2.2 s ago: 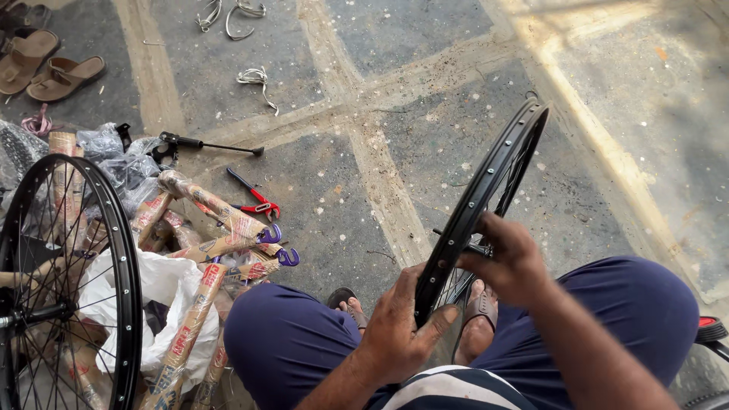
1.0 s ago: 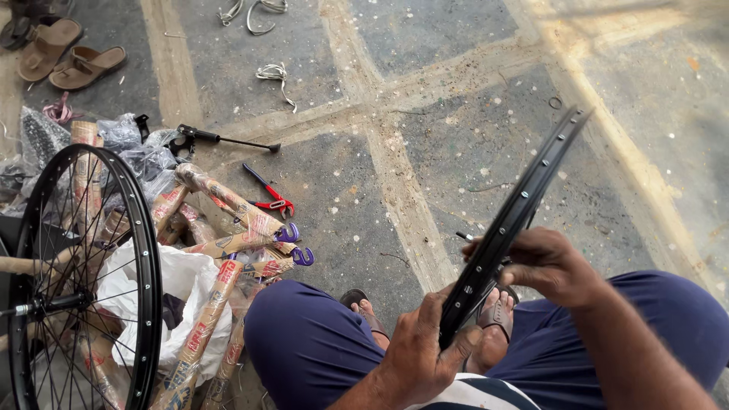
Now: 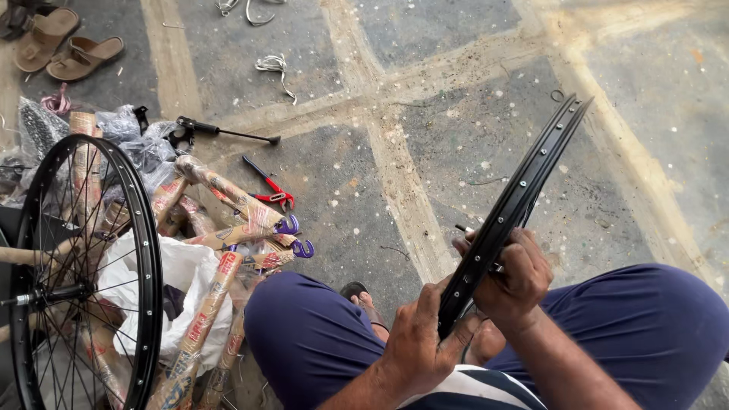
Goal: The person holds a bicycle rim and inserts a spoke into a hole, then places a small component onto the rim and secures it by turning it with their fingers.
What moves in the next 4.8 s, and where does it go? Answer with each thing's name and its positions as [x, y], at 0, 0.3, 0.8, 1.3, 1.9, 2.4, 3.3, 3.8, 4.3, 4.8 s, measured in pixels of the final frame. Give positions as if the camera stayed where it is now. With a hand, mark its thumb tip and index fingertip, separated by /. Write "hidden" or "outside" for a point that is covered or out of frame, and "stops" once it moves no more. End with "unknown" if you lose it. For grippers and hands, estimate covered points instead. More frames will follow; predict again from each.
black spoked bicycle rim: [508, 219] [508, 217] [513, 218] [505, 216] [492, 238] [499, 215] [498, 221] [483, 216] [494, 207] [507, 211]
small metal spoke key: [497, 268] [503, 266] [506, 271] hidden hidden hidden hidden [503, 248] [502, 254] hidden
left hand: [474, 320]/[459, 280] [476, 318]/[460, 276] [481, 319]/[465, 276] [473, 318]/[456, 281] [490, 219]/[491, 164] [479, 309]/[441, 231] [497, 312]/[445, 212] [470, 296]/[460, 214] [495, 315]/[445, 227] [501, 322]/[442, 229]
right hand: [455, 241]/[482, 244] [488, 283]/[487, 259] [458, 265]/[495, 240] [452, 260]/[446, 239] [471, 233]/[459, 227] [497, 252]/[476, 236] [496, 263]/[466, 236] [494, 258]/[495, 239] [464, 248]/[485, 233] [465, 237]/[474, 214]

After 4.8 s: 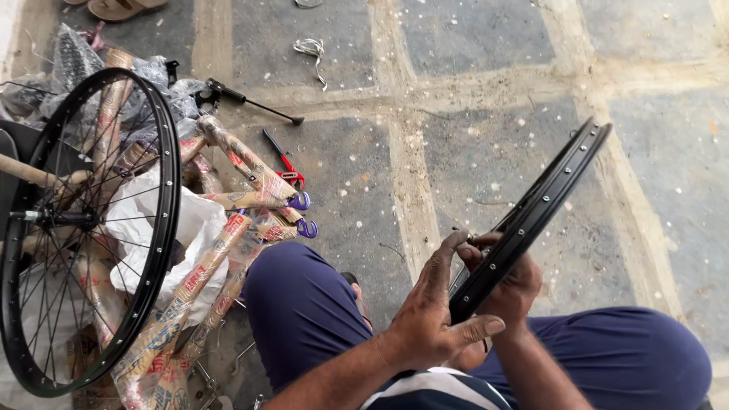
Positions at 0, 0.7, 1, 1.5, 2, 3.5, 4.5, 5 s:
left hand: [493, 328]/[451, 232] [494, 326]/[451, 233] [490, 326]/[449, 233] [488, 321]/[445, 232] [486, 322]/[442, 233] [467, 329]/[455, 239] [472, 332]/[441, 244] [476, 334]/[438, 244]
right hand: [469, 246]/[482, 226] [489, 281]/[494, 252] [473, 280]/[463, 256] [494, 293]/[498, 272] [466, 273]/[470, 250] [508, 258]/[492, 233] [474, 269]/[478, 242] [480, 254]/[489, 237]

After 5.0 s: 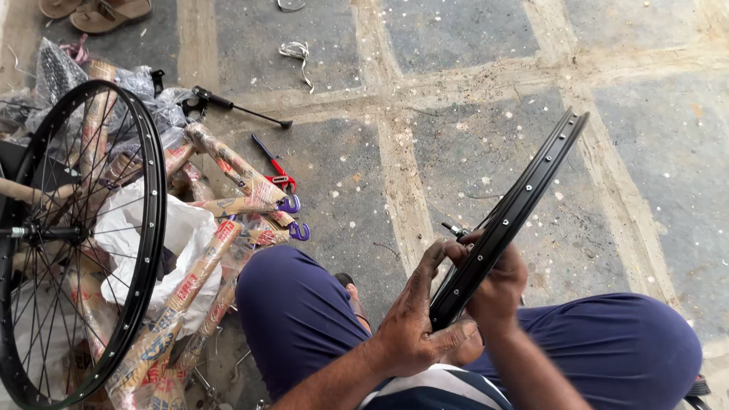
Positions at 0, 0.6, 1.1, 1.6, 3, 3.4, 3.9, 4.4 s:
black spoked bicycle rim: [503, 222] [494, 218] [495, 222] [493, 220] [486, 214] [485, 215] [474, 232] [478, 224]
left hand: [469, 328]/[428, 240] [464, 324]/[423, 236] [464, 323]/[424, 237] [464, 323]/[426, 239] [451, 317]/[420, 235] [453, 317]/[422, 236] [469, 253]/[484, 185] [463, 296]/[444, 214]
right hand: [470, 248]/[478, 230] [475, 280]/[477, 246] [478, 277]/[451, 249] [495, 271]/[488, 246] [461, 254]/[460, 240] [447, 250]/[456, 227] [472, 257]/[468, 240] [469, 252]/[457, 226]

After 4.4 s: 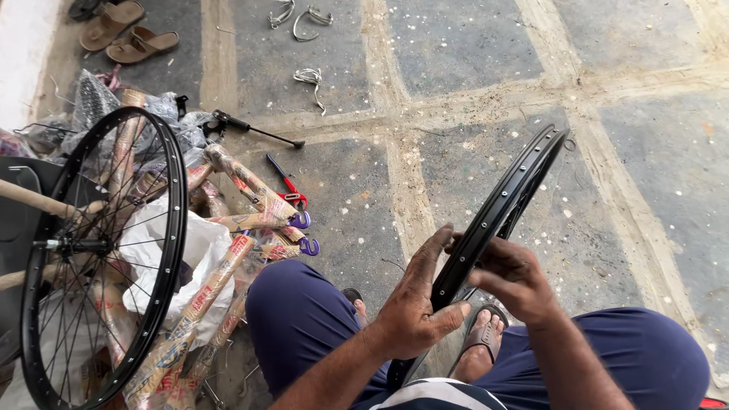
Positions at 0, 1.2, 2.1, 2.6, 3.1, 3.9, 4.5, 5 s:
black spoked bicycle rim: [481, 239] [494, 244] [494, 238] [500, 237] [490, 235] [485, 236] stops
small metal spoke key: hidden hidden [495, 271] [500, 269] [495, 269] [486, 269] [482, 258] [481, 273]
left hand: [466, 310]/[447, 229] [477, 319]/[441, 232] [480, 318]/[441, 232] [485, 321]/[446, 234] [477, 317]/[440, 231] [472, 310]/[437, 230] [452, 307]/[449, 227] [466, 318]/[437, 235]
right hand: [473, 267]/[461, 241] [446, 243]/[457, 223] [497, 280]/[479, 248] [464, 283]/[453, 257] [473, 279]/[451, 253] [451, 257]/[474, 242] [490, 273]/[490, 256] [456, 268]/[467, 245]

